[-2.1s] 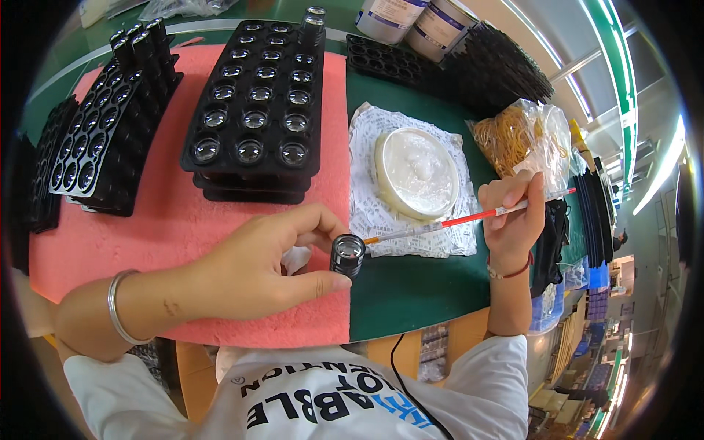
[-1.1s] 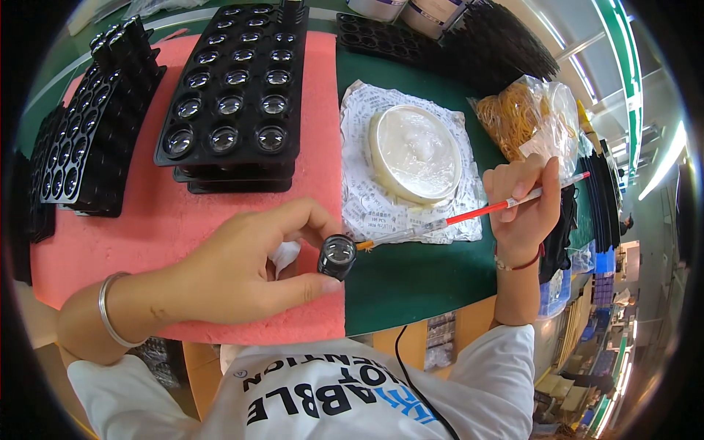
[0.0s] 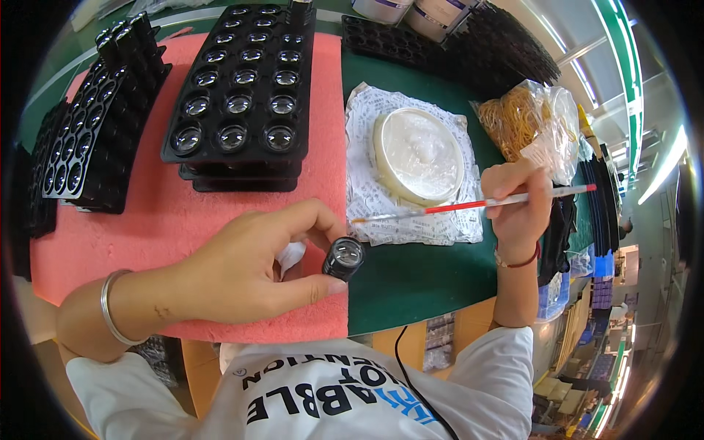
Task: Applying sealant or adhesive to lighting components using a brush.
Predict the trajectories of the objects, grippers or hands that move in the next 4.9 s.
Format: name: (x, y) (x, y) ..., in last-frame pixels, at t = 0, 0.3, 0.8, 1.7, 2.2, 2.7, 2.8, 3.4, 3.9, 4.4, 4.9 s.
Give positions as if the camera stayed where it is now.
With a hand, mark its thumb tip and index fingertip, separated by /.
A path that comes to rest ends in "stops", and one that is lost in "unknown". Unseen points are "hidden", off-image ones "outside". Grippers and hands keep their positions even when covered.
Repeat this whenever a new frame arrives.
thin paintbrush with red and silver handle: (475, 205) (474, 209) (476, 203) (467, 201) (472, 186) (471, 194) (474, 182) (465, 193) (485, 179) (500, 172) (522, 166)
black cylindrical lens barrel: (344, 258) (343, 257) (342, 251) (336, 221) (331, 215) (336, 214) (332, 214) (329, 213) (337, 272) (77, 54) (90, 56)
small white wad of cloth: (290, 256) (290, 255) (290, 252) (280, 239) (276, 236) (279, 233) (275, 236) (275, 233) hidden hidden hidden
left hand: (330, 289)/(332, 250) (331, 289)/(330, 249) (334, 286)/(334, 245) (333, 251)/(334, 217) (328, 238)/(340, 212) (328, 239)/(338, 212) (328, 239)/(340, 213) (324, 237)/(341, 207) (300, 310)/(309, 240) (86, 53)/(82, 57) (81, 66)/(76, 64)
right hand: (547, 167)/(503, 197) (482, 191)/(447, 208) (514, 174)/(473, 169) (573, 155)/(541, 183) (582, 165)/(546, 189) (580, 165)/(546, 191) (583, 160)/(551, 186) (573, 159)/(541, 186) (580, 156)/(549, 182) (583, 156)/(554, 178) (591, 159)/(558, 176)

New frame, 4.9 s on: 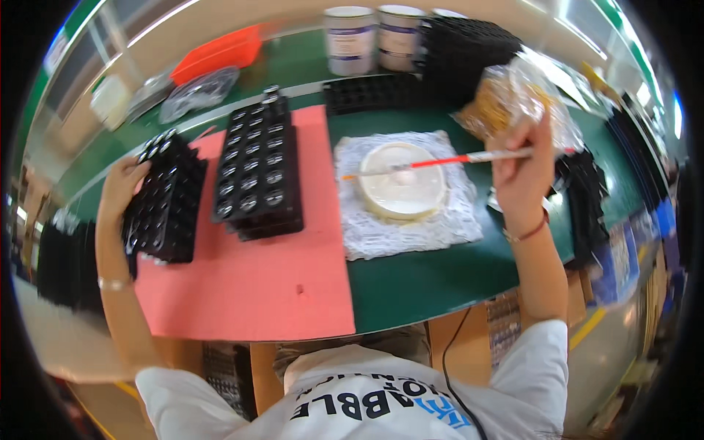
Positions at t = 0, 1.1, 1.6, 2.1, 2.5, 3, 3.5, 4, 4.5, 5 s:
thin paintbrush with red and silver handle: (458, 159) (470, 173) (460, 189) stops
white tissue: (495, 200) (495, 200) (495, 200) (539, 221) (552, 315) (363, 315) (358, 316) (358, 318) stops
small white wad of cloth: hidden (236, 297) (234, 297) (285, 344) (328, 376) hidden hidden hidden hidden hidden
left hand: (142, 164)/(135, 162) (262, 288)/(254, 275) (261, 288)/(254, 275) (263, 295)/(256, 285) (345, 390)/(356, 382) (357, 304)/(358, 298) (354, 306)/(352, 295) (354, 298)/(351, 285) (361, 307)/(361, 295) (359, 309)/(361, 297)
right hand: (552, 116)/(521, 150) (534, 138)/(507, 154) (516, 207)/(523, 212) (547, 234)/(554, 239) (562, 321)/(557, 311) (379, 295)/(381, 283) (363, 303)/(363, 290) (360, 299)/(364, 287) (361, 301)/(364, 290) (358, 305)/(360, 293)

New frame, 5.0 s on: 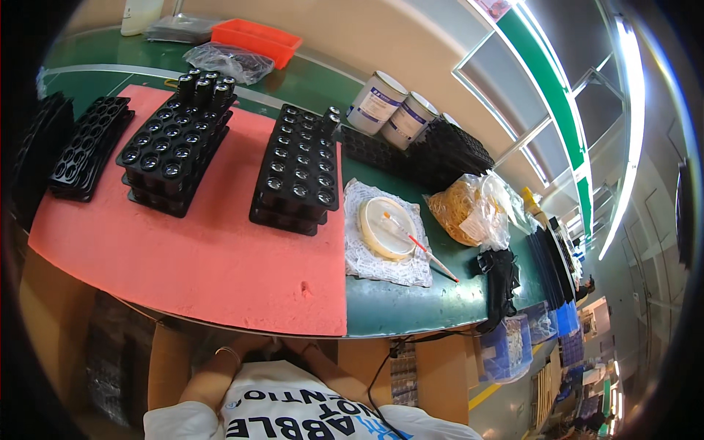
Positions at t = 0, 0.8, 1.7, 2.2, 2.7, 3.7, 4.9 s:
white tissue: (273, 345) (275, 348) (269, 351) (275, 351) (301, 362) (484, 362) (475, 268)
left hand: (275, 334)/(277, 323) (281, 336)/(278, 313) (268, 334)/(267, 326) (265, 340)/(265, 339) (299, 353)/(294, 356) (293, 355)/(294, 356) (287, 357)/(292, 359)
right hand: (275, 330)/(276, 319) (272, 331)/(278, 314) (267, 331)/(266, 330) (281, 329)/(278, 337) (302, 344)/(292, 345) (499, 369)/(495, 362) (439, 274)/(443, 267)

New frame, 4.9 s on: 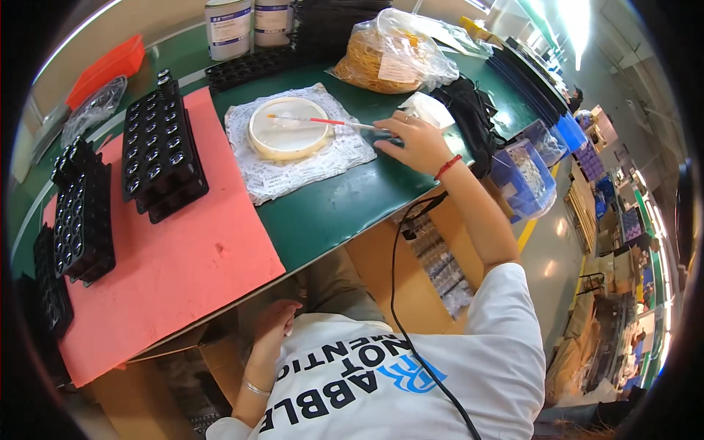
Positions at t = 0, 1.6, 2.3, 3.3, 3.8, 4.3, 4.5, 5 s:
thin paintbrush with red and silver handle: (336, 123) (418, 142) (380, 157) (376, 171) (370, 169) (376, 169) (378, 164) (396, 152)
black cylindrical lens barrel: (167, 88) (167, 88) (271, 187) (269, 173) (270, 175) (271, 175) (270, 175) (253, 159)
left hand: (292, 309)/(299, 307) (174, 92)/(154, 98) (276, 209)/(271, 183) (277, 188)/(274, 189) (278, 190)/(273, 191) (275, 189)/(277, 183) (274, 188)/(278, 179) (240, 202)/(236, 154)
right hand: (382, 141)/(385, 132) (464, 150)/(449, 150) (400, 166)/(403, 161) (450, 158)/(438, 167) (450, 162)/(435, 168) (451, 160)/(436, 167) (451, 159)/(437, 165) (458, 154)/(447, 159)

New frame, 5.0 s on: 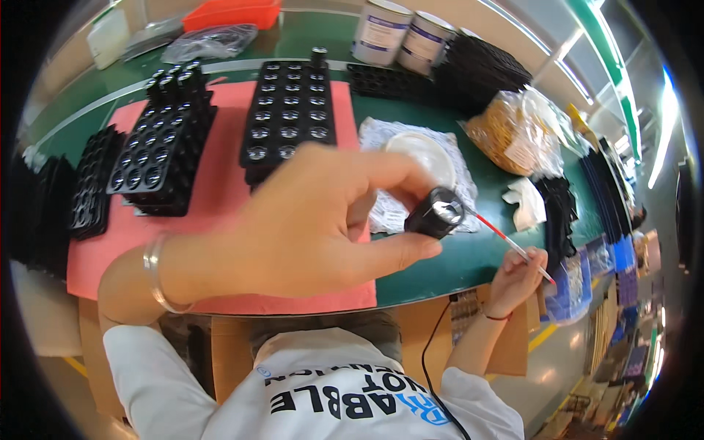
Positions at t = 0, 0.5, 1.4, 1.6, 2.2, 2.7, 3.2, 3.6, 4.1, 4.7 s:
thin paintbrush with red and silver handle: (498, 233) (494, 234) (489, 240) (488, 241) (487, 243) (491, 248) (487, 249) (489, 248) (488, 245) (495, 235)
black cylindrical lens barrel: (436, 213) (185, 61) (174, 92) (174, 90) hidden hidden hidden hidden hidden hidden
black cylindrical lens barrel: (319, 58) (319, 58) (319, 58) (319, 58) (319, 58) (319, 58) (319, 58) (317, 58) (318, 58) (398, 235)
left hand: (406, 245)/(419, 198) (181, 77)/(168, 69) (184, 107)/(167, 109) (184, 105)/(164, 108) (185, 100)/(162, 96) (300, 90)/(276, 74) (316, 89)/(293, 71) (320, 70)/(298, 56) (319, 67)/(303, 59) (379, 237)/(390, 210)
right hand: (543, 257)/(533, 257) (540, 258)/(528, 257) (532, 264)/(524, 264) (533, 264)/(523, 264) (533, 263)/(523, 262) (530, 264)/(521, 262) (530, 265)/(518, 264) (531, 266)/(520, 262) (531, 262)/(520, 259) (536, 262)/(524, 258)

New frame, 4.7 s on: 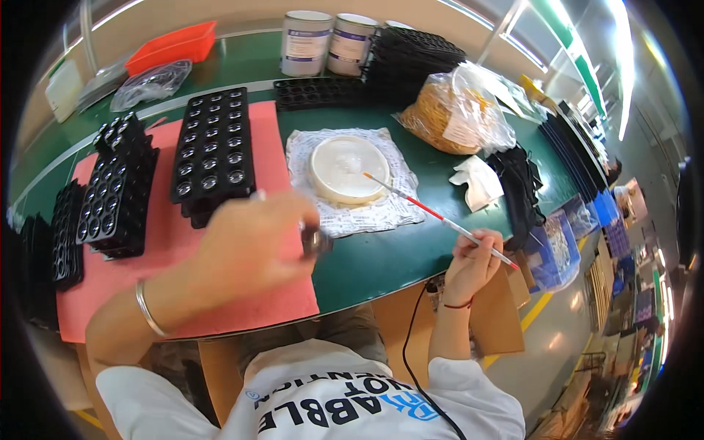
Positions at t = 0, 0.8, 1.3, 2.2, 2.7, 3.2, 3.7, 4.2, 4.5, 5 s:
thin paintbrush with red and silver handle: (442, 218) (443, 216) (411, 228) (414, 220) (413, 228) (415, 229) (418, 230) (414, 219) (422, 219) (419, 225)
black cylindrical lens barrel: (316, 241) (299, 221) (298, 217) (300, 220) (306, 229) (231, 236) (173, 227) (272, 243) (272, 234) (265, 230)
small white wad of cloth: hidden (264, 237) (262, 231) (265, 232) (268, 242) (258, 246) (247, 250) (236, 254) (241, 245) (238, 241)
left hand: (302, 246)/(305, 217) (298, 239)/(298, 225) (300, 231)/(303, 219) (298, 233)/(302, 219) (304, 245)/(307, 231) (234, 271)/(231, 218) (178, 249)/(205, 208) (273, 258)/(278, 242) (269, 248)/(277, 233) (264, 247)/(274, 231)
right hand: (493, 236)/(480, 235) (503, 220)/(480, 224) (490, 233)/(472, 239) (478, 235)/(459, 235) (476, 234)/(459, 238) (481, 235)/(461, 239) (482, 238)/(464, 239) (482, 234)/(465, 235) (466, 243)/(453, 238) (475, 243)/(455, 245)

